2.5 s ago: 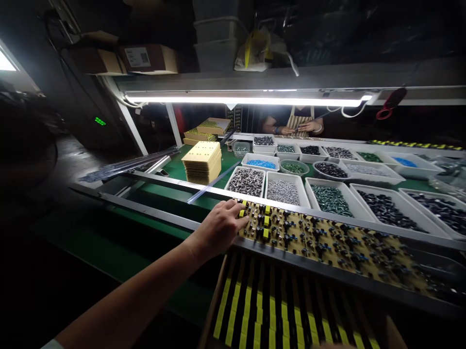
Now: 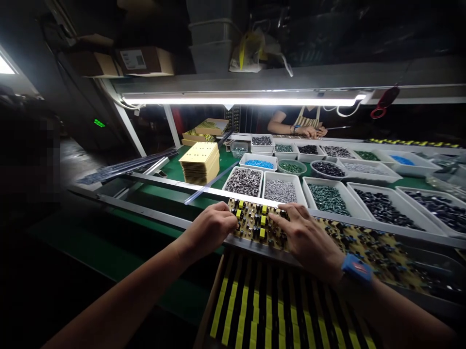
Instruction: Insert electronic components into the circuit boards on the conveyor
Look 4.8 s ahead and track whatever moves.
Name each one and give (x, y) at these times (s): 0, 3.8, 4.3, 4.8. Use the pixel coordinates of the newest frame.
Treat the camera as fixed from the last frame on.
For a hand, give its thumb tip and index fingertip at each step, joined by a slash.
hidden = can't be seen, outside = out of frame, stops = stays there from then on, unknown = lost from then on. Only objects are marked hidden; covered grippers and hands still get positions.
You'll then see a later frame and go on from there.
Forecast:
yellow transformer: hidden (273, 267) (288, 223) (296, 224)
yellow transformer: hidden hidden (333, 320) (351, 252)
left hand: (236, 222)/(234, 235) (263, 269)/(279, 264) (287, 227)/(294, 223) (289, 223)/(291, 234)
right hand: (294, 227)/(270, 213) outside (337, 340)/(322, 313) (356, 254)/(343, 240)

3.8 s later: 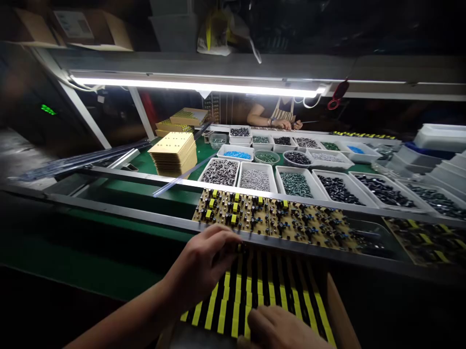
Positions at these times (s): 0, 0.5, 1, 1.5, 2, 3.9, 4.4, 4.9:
yellow transformer: (239, 247) (258, 208) (264, 208) (265, 208) (264, 208) stops
yellow transformer: hidden (287, 283) (304, 226) (300, 218) (290, 213) stops
yellow transformer: hidden hidden hidden hidden hidden hidden (262, 233) (263, 222)
left hand: (231, 250)/(244, 244) (257, 211)/(263, 207) (259, 208)/(260, 217) stops
right hand: (248, 335)/(253, 335) (287, 299)/(279, 280) (307, 227)/(300, 217) (302, 218)/(298, 211) (293, 214)/(286, 209) (310, 253)/(306, 254) unknown

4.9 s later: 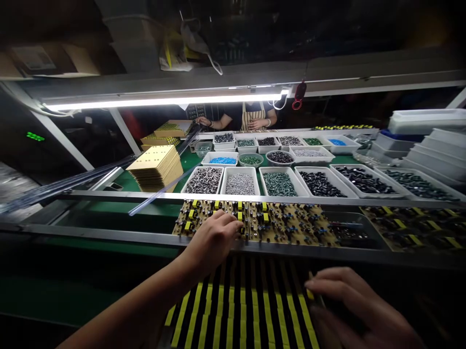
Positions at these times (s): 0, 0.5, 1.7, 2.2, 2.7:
yellow transformer: (311, 292) (270, 229) (268, 231) (268, 231) hidden
yellow transformer: hidden hidden hidden (256, 248) (288, 204)
left hand: (235, 230)/(245, 227) (235, 229)/(241, 235) unknown
right hand: (313, 293)/(307, 280) (275, 232)/(269, 225) (299, 244)/(275, 236) unknown

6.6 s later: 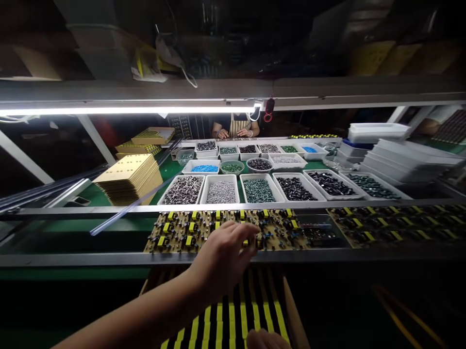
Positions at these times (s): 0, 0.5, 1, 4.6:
yellow transformer: (256, 238) (267, 225) stops
yellow transformer: hidden (308, 256) (299, 237) (300, 238)
left hand: (250, 248)/(260, 236) (266, 225)/(271, 229) (265, 224)/(269, 234) (269, 239)/(272, 251)

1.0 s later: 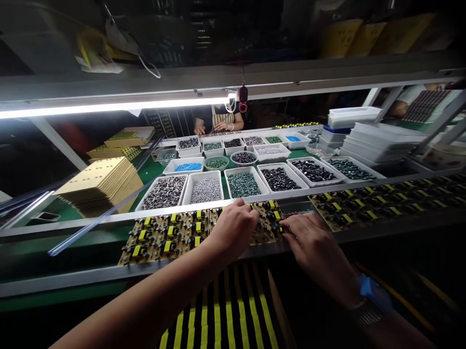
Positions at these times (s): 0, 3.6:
left hand: (247, 219)/(252, 228) (252, 233)/(255, 245)

